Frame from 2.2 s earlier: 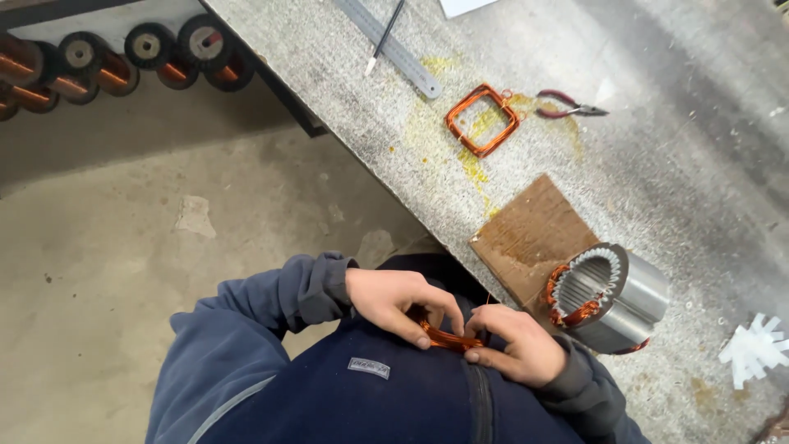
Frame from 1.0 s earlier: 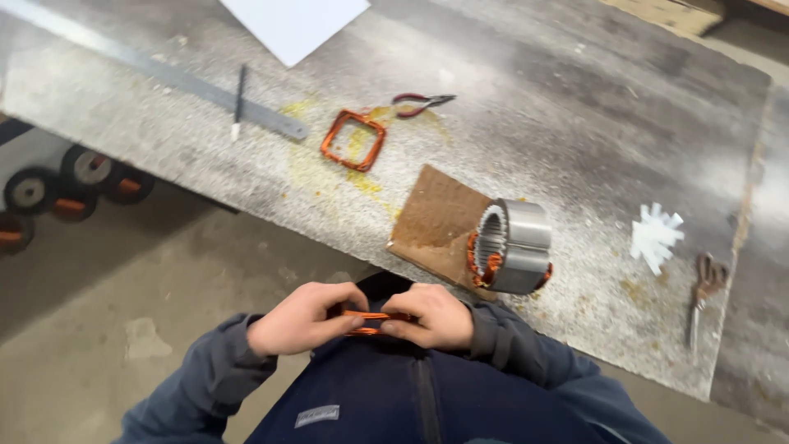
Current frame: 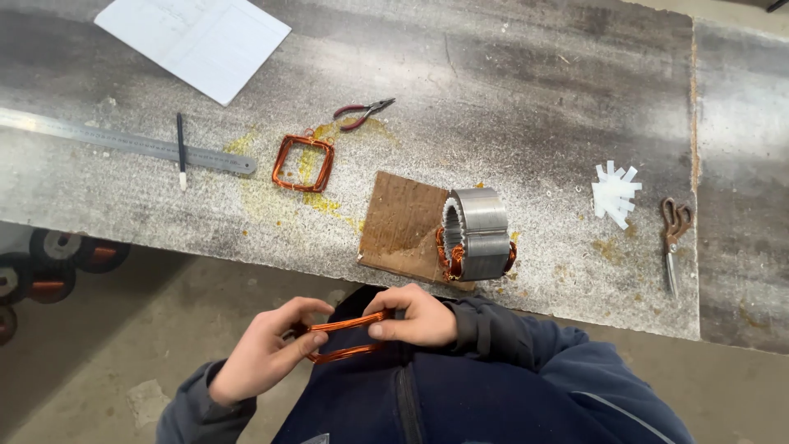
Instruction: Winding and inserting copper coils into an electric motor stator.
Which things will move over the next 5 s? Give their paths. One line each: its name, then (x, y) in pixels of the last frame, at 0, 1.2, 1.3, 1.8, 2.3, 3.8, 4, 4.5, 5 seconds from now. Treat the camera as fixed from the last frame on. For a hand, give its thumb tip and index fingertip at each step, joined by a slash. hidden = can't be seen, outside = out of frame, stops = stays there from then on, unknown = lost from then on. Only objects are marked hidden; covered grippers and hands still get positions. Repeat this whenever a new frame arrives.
copper wire coil: (345, 337) (313, 267) (323, 262) (344, 266) (358, 269) (408, 274) (400, 269) (408, 266) (410, 268)
steel motor stator: (476, 234) (476, 234) (476, 234) (476, 234) (476, 234) (432, 259) (426, 255) (382, 235) (387, 242)
left hand: (323, 337)/(328, 309) (308, 291)/(285, 257) (315, 285)/(294, 250) (338, 286)/(323, 250) (346, 289)/(342, 253) (352, 283)/(357, 272) (363, 280)/(362, 274) (349, 281)/(354, 268) (342, 304)/(348, 286)
right hand: (373, 332)/(366, 322) (473, 304)/(468, 286) (499, 276)/(492, 269) (496, 256)/(497, 254) (441, 292)/(446, 281) (455, 311)/(447, 300) (441, 303)/(432, 292) (409, 286)/(405, 271) (409, 284)/(412, 272)

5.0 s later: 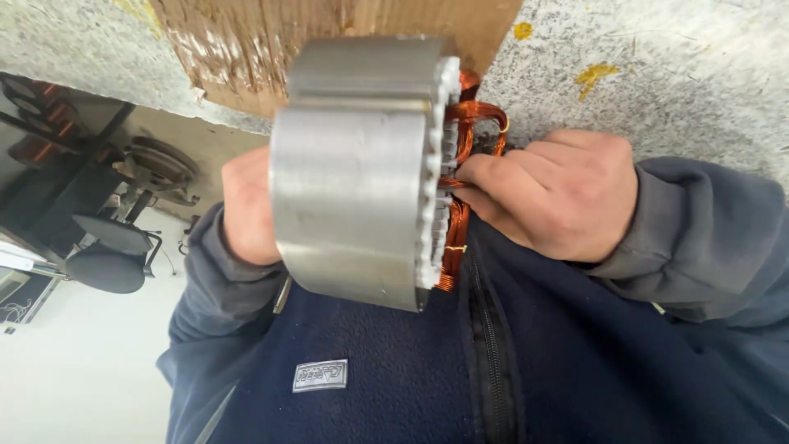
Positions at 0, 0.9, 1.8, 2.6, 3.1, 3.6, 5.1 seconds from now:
copper wire coil: (475, 142) (470, 136) (461, 151) (460, 145) (461, 145) (463, 146) (361, 240)
steel motor stator: (366, 173) (376, 194) (388, 205) (377, 174) (379, 171) (380, 175) (453, 216)
left hand: (333, 208)/(339, 176) (327, 204)/(333, 170) (339, 193)/(344, 165) (336, 187)/(346, 155) (340, 172)/(344, 149) (340, 181)/(343, 159) (341, 140)/(353, 149)
right hand: (462, 192)/(472, 170) (457, 188)/(458, 166) (462, 193)/(470, 176) (458, 191)/(457, 168) (456, 179)/(459, 167) (457, 187)/(463, 169) outside

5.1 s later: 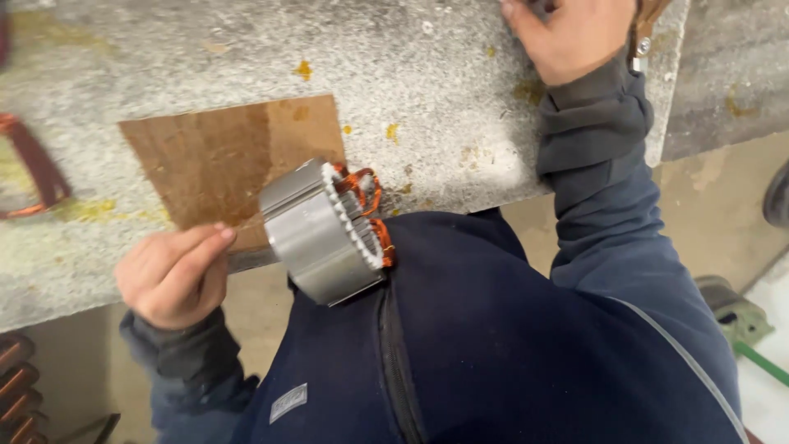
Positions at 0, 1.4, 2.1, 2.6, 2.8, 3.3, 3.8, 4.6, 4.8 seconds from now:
left hand: (218, 230)/(225, 231) outside outside outside outside (254, 1)/outside outside outside outside
right hand: (517, 13)/outside outside outside outside outside outside outside outside outside

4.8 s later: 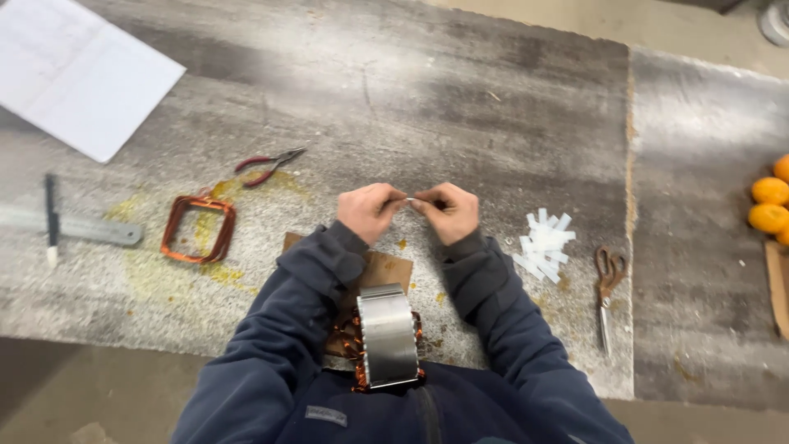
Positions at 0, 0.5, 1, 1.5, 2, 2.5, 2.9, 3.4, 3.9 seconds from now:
white insulation strip: (411, 200) (426, 199) (428, 210) (418, 204) (428, 210) (424, 208) (424, 203) stops
left hand: (404, 200)/(400, 196) (410, 201)/(408, 194) (420, 222)/(418, 212) (413, 213)/(417, 197) (413, 211)/(415, 198) (417, 211)/(415, 202) (417, 205)/(415, 198) stops
right hand: (415, 202)/(420, 197) (438, 200)/(437, 199) (435, 204)/(434, 201) (427, 206)/(427, 199) (424, 211)/(429, 200) (417, 213)/(421, 201) (420, 206)/(425, 198) stops

